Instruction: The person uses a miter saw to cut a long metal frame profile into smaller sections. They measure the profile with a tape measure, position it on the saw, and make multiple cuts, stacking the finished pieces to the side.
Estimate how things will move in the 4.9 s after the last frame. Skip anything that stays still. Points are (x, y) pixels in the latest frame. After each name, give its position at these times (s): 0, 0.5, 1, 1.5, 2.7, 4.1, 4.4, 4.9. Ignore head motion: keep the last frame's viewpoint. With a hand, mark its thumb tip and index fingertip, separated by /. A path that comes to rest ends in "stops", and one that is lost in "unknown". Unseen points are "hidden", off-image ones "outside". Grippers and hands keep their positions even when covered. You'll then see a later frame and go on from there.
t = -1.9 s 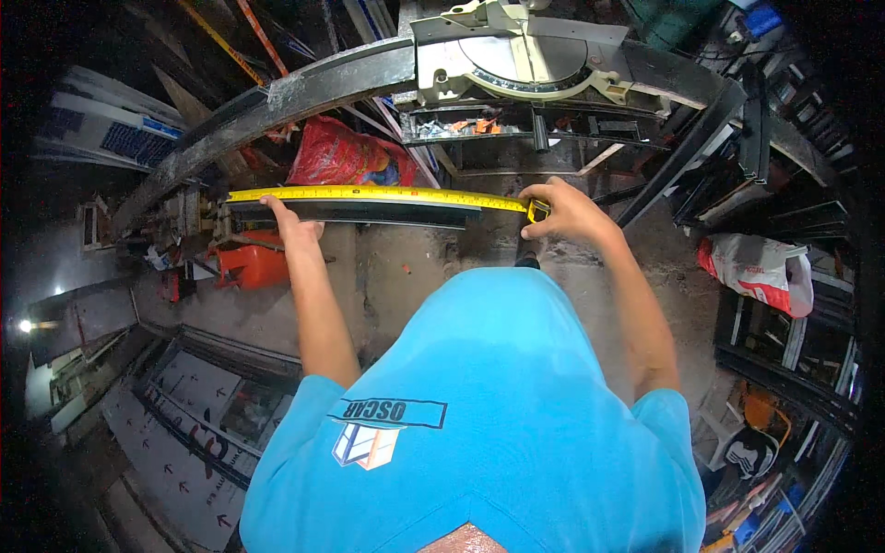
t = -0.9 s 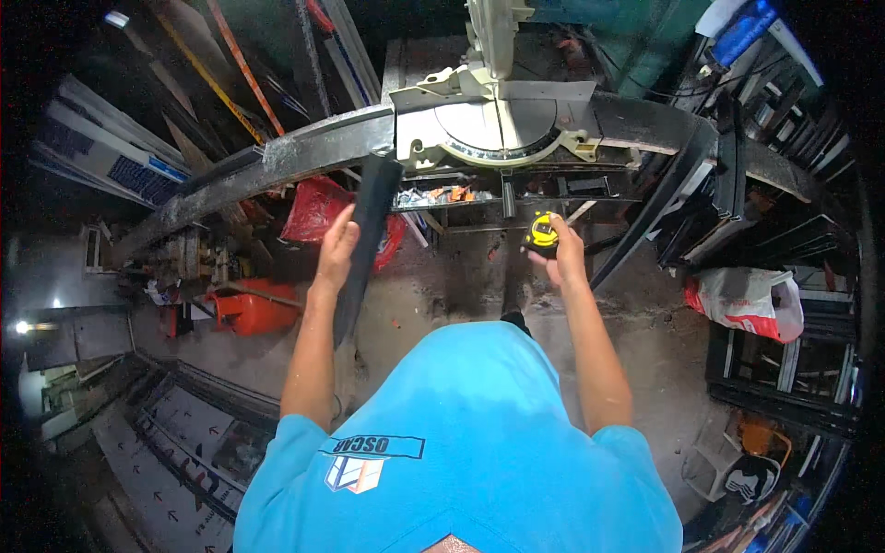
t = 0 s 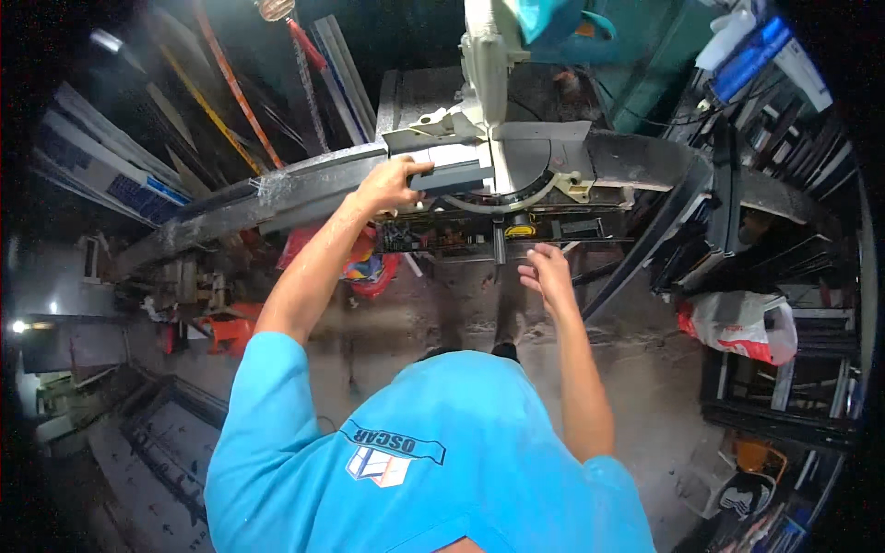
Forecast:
black metal frame profile: (376, 191) (377, 168) (391, 161) stops
miter saw head with teal handle: (509, 41) (509, 41) (526, 55) (524, 98) (519, 93) (513, 93) stops
left hand: (421, 197)/(432, 165) (423, 162)/(428, 141) (441, 162)/(440, 143) (438, 161)/(437, 140) stops
right hand: (530, 251)/(533, 248) (584, 2)/(592, 6) (544, 4)/(565, 15) (560, 90)/(578, 90) (589, 46)/(575, 88) (585, 51)/(572, 87) stops

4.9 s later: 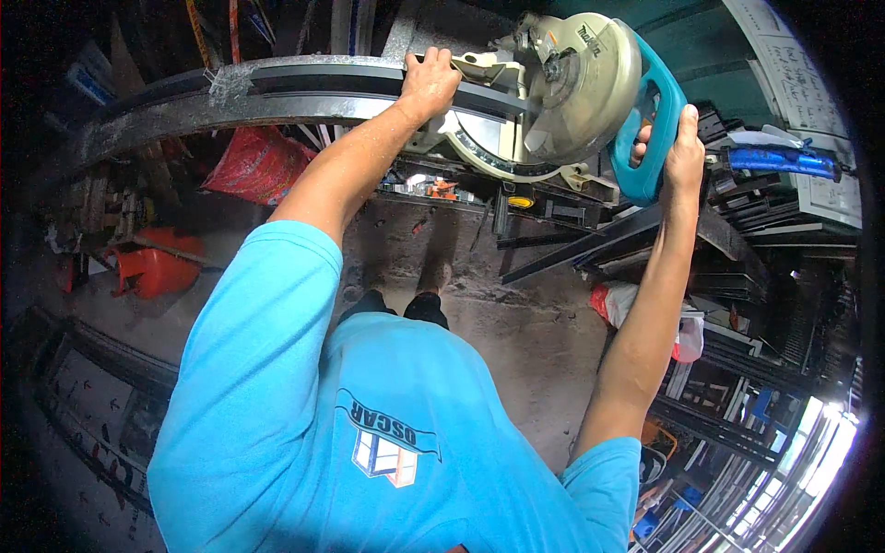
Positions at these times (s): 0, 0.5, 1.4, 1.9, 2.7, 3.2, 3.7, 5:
black metal frame profile: (394, 82) (393, 81) (393, 82) (393, 83) (392, 83) (367, 97) (446, 202) (614, 262)
miter saw head with teal handle: (597, 88) (598, 88) (597, 92) (596, 94) (597, 96) (611, 86) (632, 45) (632, 45)
left hand: (444, 95)/(448, 78) (444, 97)/(448, 78) (442, 94)/(448, 79) (443, 96)/(451, 80) (446, 98)/(452, 79) (410, 103)/(417, 81) (439, 219)/(480, 184) (651, 281)/(647, 268)
right hand: (692, 106)/(652, 118) (690, 104)/(653, 114) (688, 109)/(651, 121) (688, 113)/(646, 127) (685, 113)/(644, 125) (700, 78)/(661, 92) (681, 167)/(693, 151) (519, 318)/(557, 324)

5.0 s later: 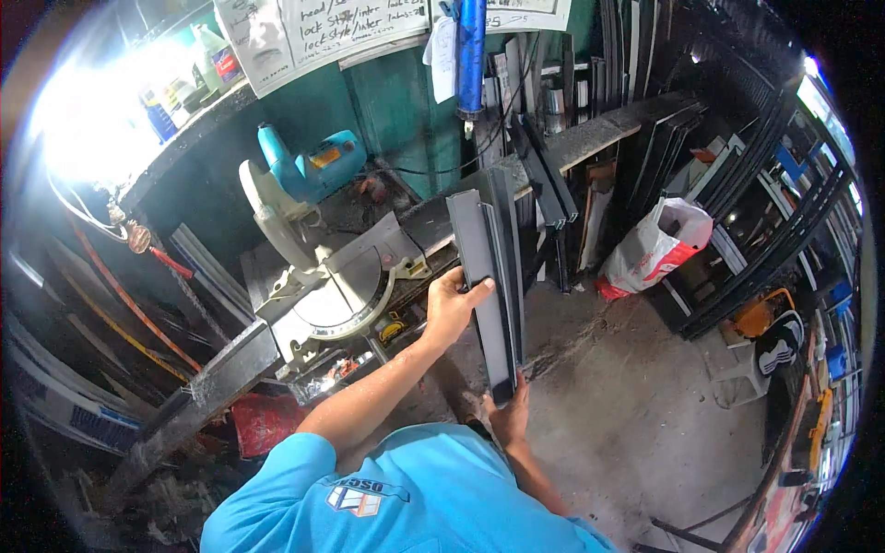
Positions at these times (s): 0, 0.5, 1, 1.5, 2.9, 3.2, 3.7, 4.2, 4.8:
black metal frame profile: (483, 293) (506, 279) (585, 174) (553, 169) hidden hidden hidden hidden hidden
black metal profile with orange label: (163, 411) (163, 411) (163, 411) (163, 411) (163, 411) (163, 411) (153, 409) (226, 441) (250, 346)
left hand: (492, 281)/(486, 274) (498, 293)/(495, 284) (382, 401)/(379, 398) (366, 473)/(357, 475) (290, 447)/(277, 444) (215, 421)/(196, 412) (176, 397)/(173, 386) (246, 379)/(261, 384) (292, 349)/(284, 313)
right hand: (484, 397)/(520, 371) (507, 381)/(529, 353) (589, 207)/(603, 200) (553, 187)/(568, 187) (592, 261)/(596, 256) (521, 369)/(522, 363) (512, 406)/(524, 396) (248, 429)/(255, 434) (300, 302)/(297, 315)

